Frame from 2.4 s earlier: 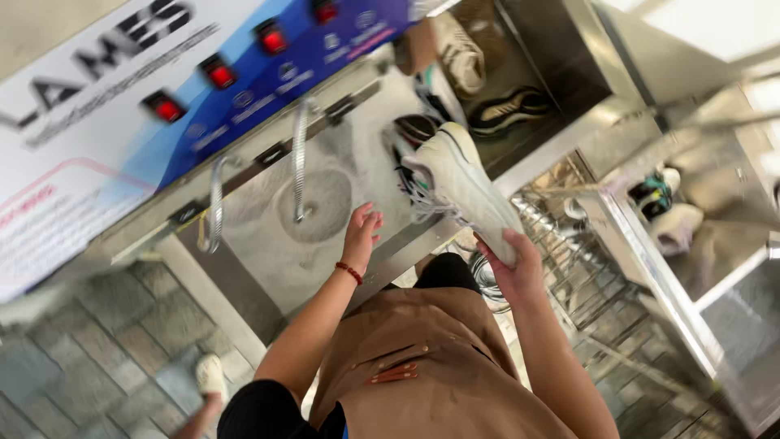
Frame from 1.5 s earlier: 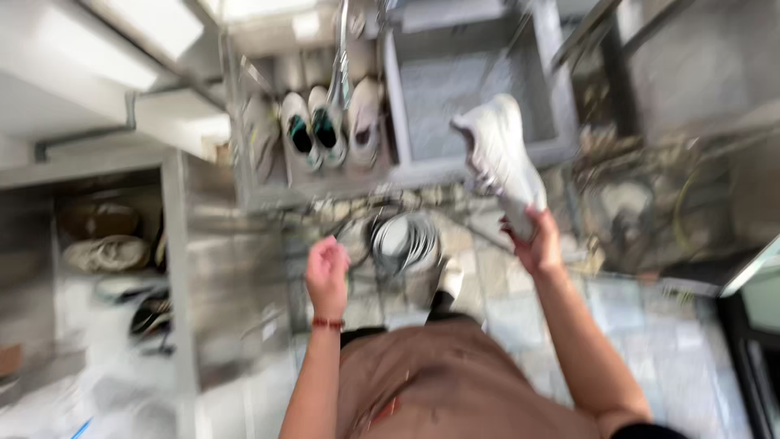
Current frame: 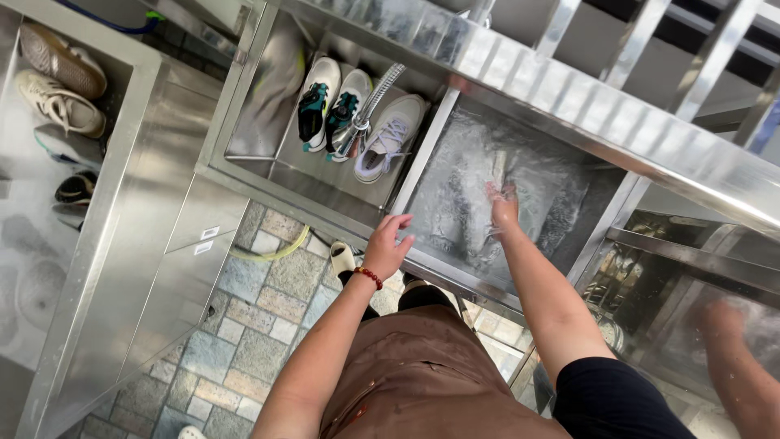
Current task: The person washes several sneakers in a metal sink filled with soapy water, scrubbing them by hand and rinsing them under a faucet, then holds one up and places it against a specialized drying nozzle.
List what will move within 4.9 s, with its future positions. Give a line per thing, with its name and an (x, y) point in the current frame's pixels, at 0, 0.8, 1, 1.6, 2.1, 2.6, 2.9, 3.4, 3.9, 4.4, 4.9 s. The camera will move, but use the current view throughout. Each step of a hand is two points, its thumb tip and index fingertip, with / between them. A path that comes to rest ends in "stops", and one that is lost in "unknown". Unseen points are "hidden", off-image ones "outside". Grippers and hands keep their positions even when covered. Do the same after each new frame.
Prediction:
white sneaker with lavender laces: (485, 201) (484, 213) (482, 222) (476, 233) (485, 241) (474, 233) (471, 227) (471, 227) (472, 202) (466, 192) (466, 188)
left hand: (413, 237)/(411, 216) (481, 204)/(470, 196) (475, 218)/(472, 205) (455, 205)/(444, 189) (448, 201)/(452, 197) (437, 193)/(439, 193) (455, 205)/(457, 208) (462, 215)/(458, 217) (459, 203)/(454, 199) (463, 199)/(456, 178) (468, 189)/(456, 174)
right hand: (487, 180)/(493, 177) (494, 200)/(487, 201) (491, 202)/(490, 199) (476, 205)/(479, 200) (475, 203)/(475, 203) (469, 219)/(490, 211) (474, 209)/(474, 208) (484, 207)/(484, 197) (490, 206)/(494, 198) (464, 213)/(465, 206) (472, 205)/(481, 179)

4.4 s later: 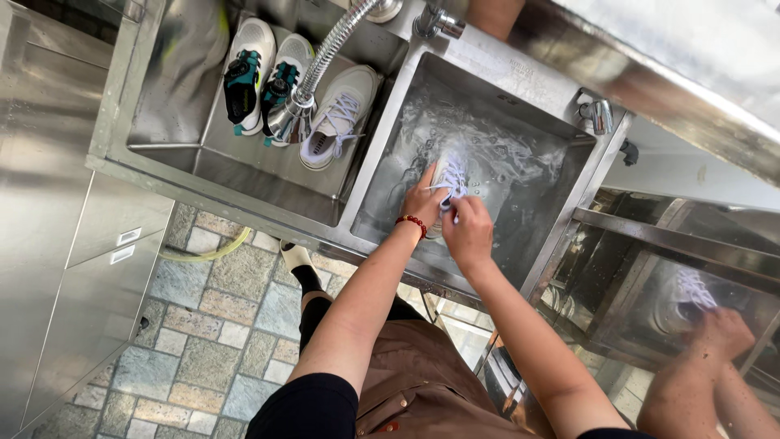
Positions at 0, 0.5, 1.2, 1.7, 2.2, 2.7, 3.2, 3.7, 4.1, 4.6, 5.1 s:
white sneaker with lavender laces: (448, 180) (448, 176) (448, 186) (443, 188) (445, 179) (439, 171) (440, 176) (441, 185) (445, 199) (443, 204) (439, 198)
left hand: (445, 188)/(433, 162) (450, 176)/(433, 158) (436, 169)/(455, 184) (429, 176)/(432, 194) (428, 173)/(418, 185) (427, 169)/(414, 179) (430, 174)/(423, 174) (425, 177)/(434, 191) (433, 187)/(440, 203) (437, 186)/(443, 197) (429, 160)/(424, 159)
right hand: (451, 207)/(452, 200) (459, 198)/(468, 166) (447, 204)/(435, 192) (444, 181)/(449, 175) (445, 180)/(437, 184) (428, 193)/(428, 202) (448, 198)/(440, 191) (458, 181)/(460, 186) (465, 181)/(467, 182) (467, 198)/(464, 174) (464, 218)/(471, 190)

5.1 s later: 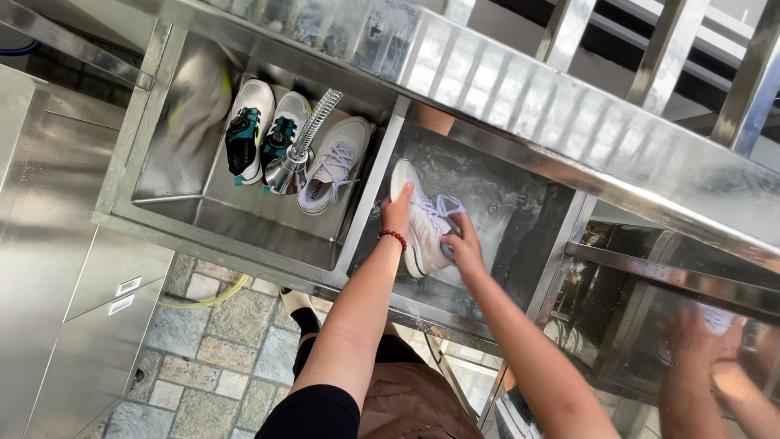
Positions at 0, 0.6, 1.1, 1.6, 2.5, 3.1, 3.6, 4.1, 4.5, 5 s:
white sneaker with lavender laces: (423, 219) (455, 170) (552, 171) (499, 216) (512, 227) (500, 225) (498, 226) (497, 241) (489, 240) (482, 274)
left hand: (411, 184)/(408, 185) (459, 206)/(424, 144) (514, 211)/(555, 118) (492, 239)/(583, 188) (455, 276)/(437, 229) (479, 279)/(449, 207) (499, 335)/(485, 249) (488, 314)/(466, 250) (436, 228)/(427, 209) outside
right hand: (447, 238)/(453, 211) (459, 229)/(455, 222) (551, 209)/(649, 161) (508, 279)/(556, 186) (494, 280)/(562, 244) (487, 277)/(537, 239) (486, 279)/(535, 239) (482, 287)/(530, 251) (488, 292)/(529, 263) (472, 306)/(530, 273)

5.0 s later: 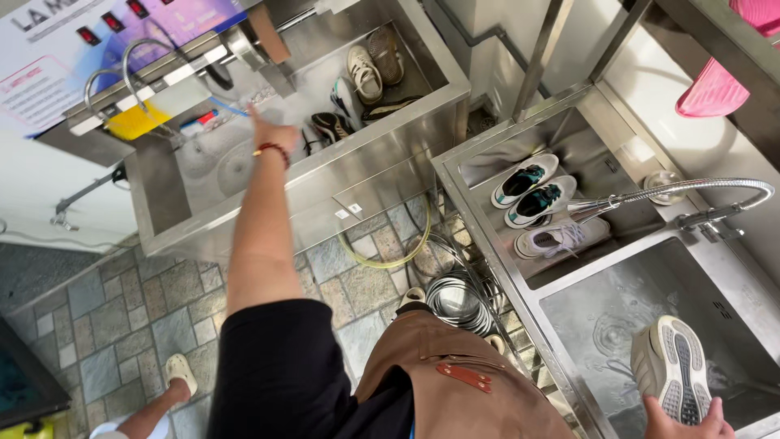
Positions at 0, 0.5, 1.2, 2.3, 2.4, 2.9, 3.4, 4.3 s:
white sneaker with lavender laces: (673, 370) (680, 356) (644, 356) (662, 367) (658, 359) (635, 323) (635, 327) (770, 347)
left hand: (286, 143)/(242, 117) (327, 118)/(320, 76) (409, 175)/(398, 136) (495, 158)/(518, 108) (508, 169)/(512, 121) (521, 218)/(520, 215) (551, 249)/(550, 235) (581, 226)/(572, 200)
right hand: (647, 386)/(722, 397) (646, 384)/(717, 399) (619, 372)/(674, 385) (626, 382)/(686, 407) (625, 374)/(682, 395) (619, 338)/(657, 347) (642, 336)/(631, 336) (726, 383)/outside

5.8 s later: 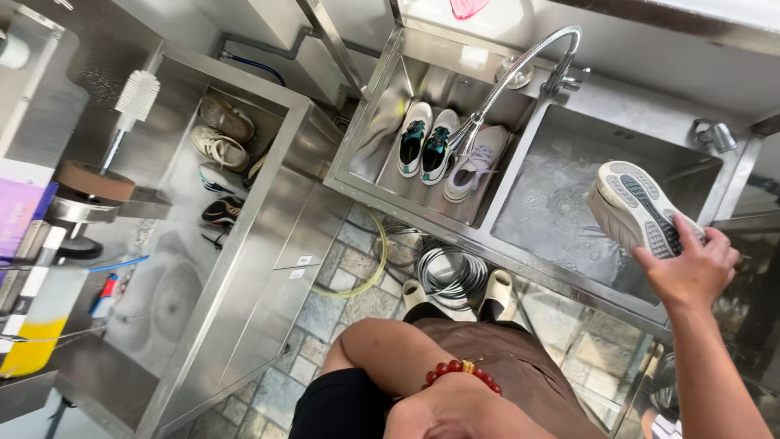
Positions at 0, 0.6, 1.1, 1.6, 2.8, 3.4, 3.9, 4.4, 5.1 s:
white sneaker with lavender laces: (640, 213) (685, 171) (621, 184) (615, 192) (638, 238) outside outside outside outside
left hand: outside/(477, 434) outside outside (453, 200)/(456, 183) (442, 252)/(462, 247) outside (750, 394)/(759, 397) outside/(767, 390) (461, 271)/(453, 259)
right hand: (635, 253)/(673, 226) (669, 236)/(691, 210) (621, 234)/(657, 209) (619, 236)/(662, 211) (609, 268)/(632, 265) outside outside outside outside

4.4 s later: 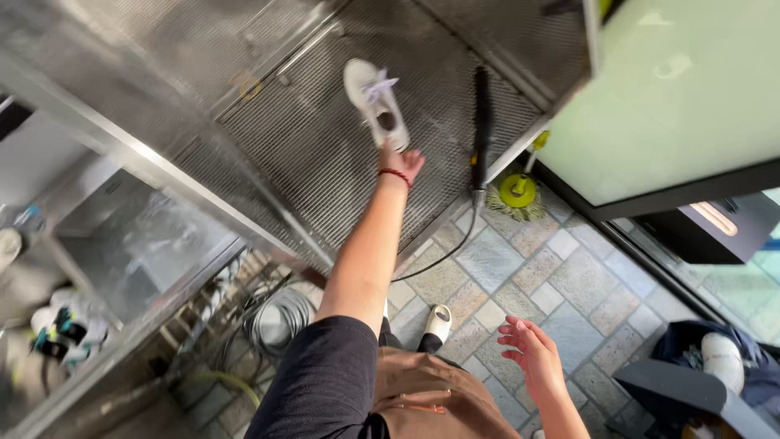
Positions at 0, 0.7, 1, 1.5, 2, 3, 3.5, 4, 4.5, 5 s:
white sneaker with lavender laces: (375, 105) (280, 164) hidden hidden hidden hidden hidden hidden hidden hidden
white sneaker with lavender laces: (109, 306) (109, 306) (109, 306) (110, 294) (66, 277) (205, 226) (192, 226) (211, 228) (195, 214) (210, 231)
left hand: (387, 141)/(403, 148) (157, 383)/(148, 382) (119, 331)/(110, 323) (151, 317)/(143, 319) (116, 337)/(110, 326) (133, 303)/(129, 297) (212, 243)/(197, 230) (205, 234)/(204, 236) (218, 240)/(211, 234) (199, 231)/(182, 229)
right hand: (520, 324)/(508, 320) (285, 329)/(293, 331) (243, 298)/(249, 301) (242, 319)/(251, 323) (131, 284)/(143, 262) (210, 220)/(233, 214) (197, 220)/(223, 221) (213, 215)/(230, 215) (221, 227)/(202, 210) (241, 229)/(241, 227)

